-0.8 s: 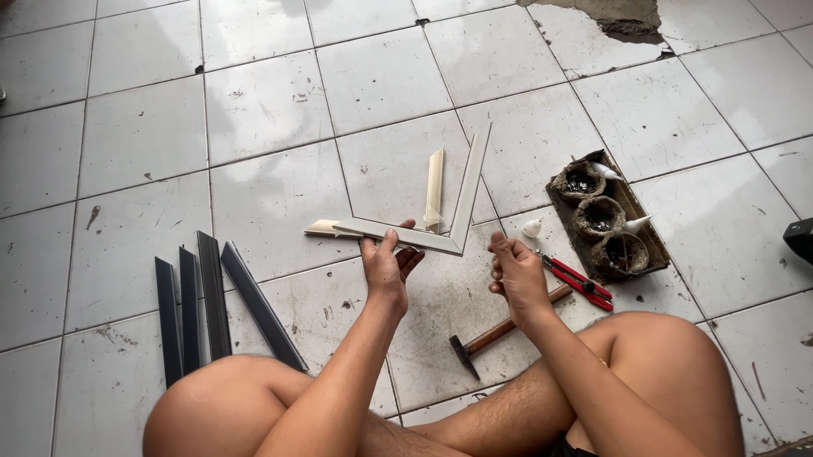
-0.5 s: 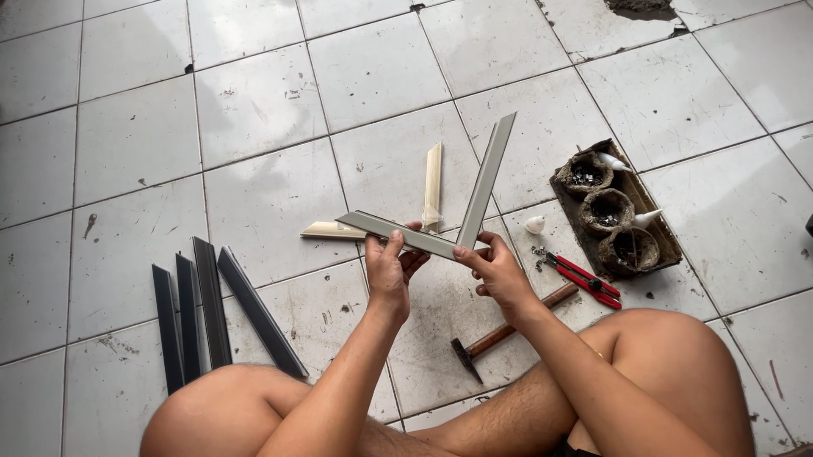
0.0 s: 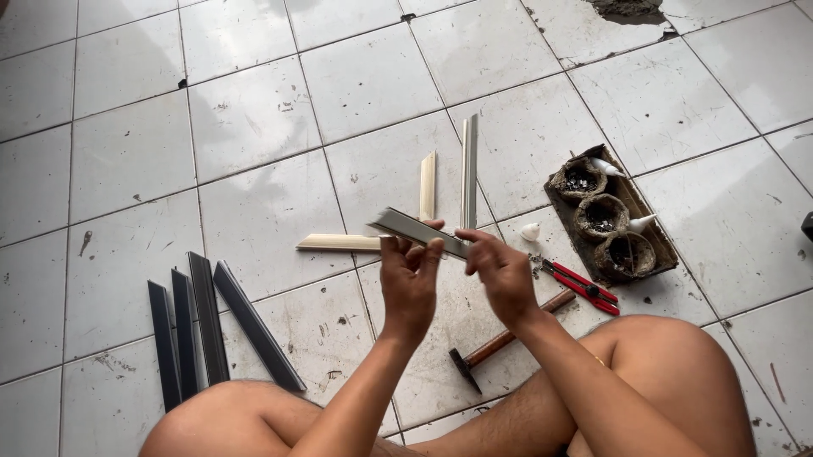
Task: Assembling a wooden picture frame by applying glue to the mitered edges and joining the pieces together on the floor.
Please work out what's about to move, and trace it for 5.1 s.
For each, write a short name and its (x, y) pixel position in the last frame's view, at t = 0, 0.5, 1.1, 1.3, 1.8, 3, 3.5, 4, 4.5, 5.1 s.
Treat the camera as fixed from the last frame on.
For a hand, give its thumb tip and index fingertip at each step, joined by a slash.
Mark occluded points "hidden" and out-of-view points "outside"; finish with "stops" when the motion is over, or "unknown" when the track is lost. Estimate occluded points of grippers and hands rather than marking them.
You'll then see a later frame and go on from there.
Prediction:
L-shaped wooden frame half: (460, 246) (471, 261) (464, 274) (468, 272) (470, 273) (449, 174) (444, 168) stops
L-shaped wooden frame half: (426, 215) (426, 215) (426, 215) (426, 215) (387, 304) (345, 267) (339, 278) stops
left hand: (441, 239)/(423, 225) (403, 227)/(408, 234) (364, 235)/(407, 233) (416, 259)/(406, 241) (429, 301)/(410, 281) (412, 298)/(420, 258) (407, 297)/(418, 277) (425, 291)/(440, 263) (440, 276)/(430, 283) (445, 272)/(437, 275)
right hand: (474, 246)/(457, 249) (496, 243)/(468, 237) (489, 237)/(458, 250) (491, 233)/(461, 247) (490, 234)/(464, 250) (457, 262)/(452, 267) (468, 268)/(465, 260) (451, 262)/(445, 263) (451, 258)/(437, 262) (457, 254)/(443, 258)

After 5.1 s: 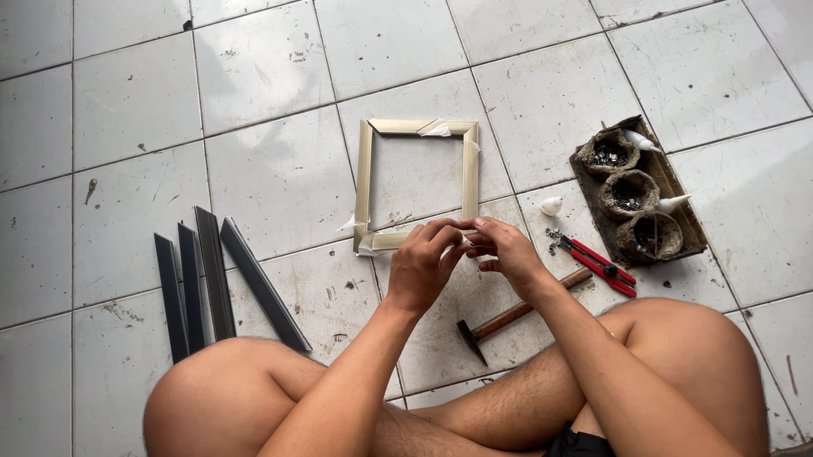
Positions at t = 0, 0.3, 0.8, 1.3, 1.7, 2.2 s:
L-shaped wooden frame half: (362, 239) (362, 240) (359, 239) (344, 240) stops
left hand: (465, 240)/(456, 243) (437, 228)/(428, 234) (437, 256)/(443, 223) (431, 257)/(428, 232) (448, 233)/(441, 221) (442, 235)/(449, 228)
right hand: (478, 222)/(462, 226) (458, 243)/(457, 231) (462, 247)/(465, 245) (468, 250)/(488, 255) (463, 247)/(471, 241) (468, 236)/(479, 226)

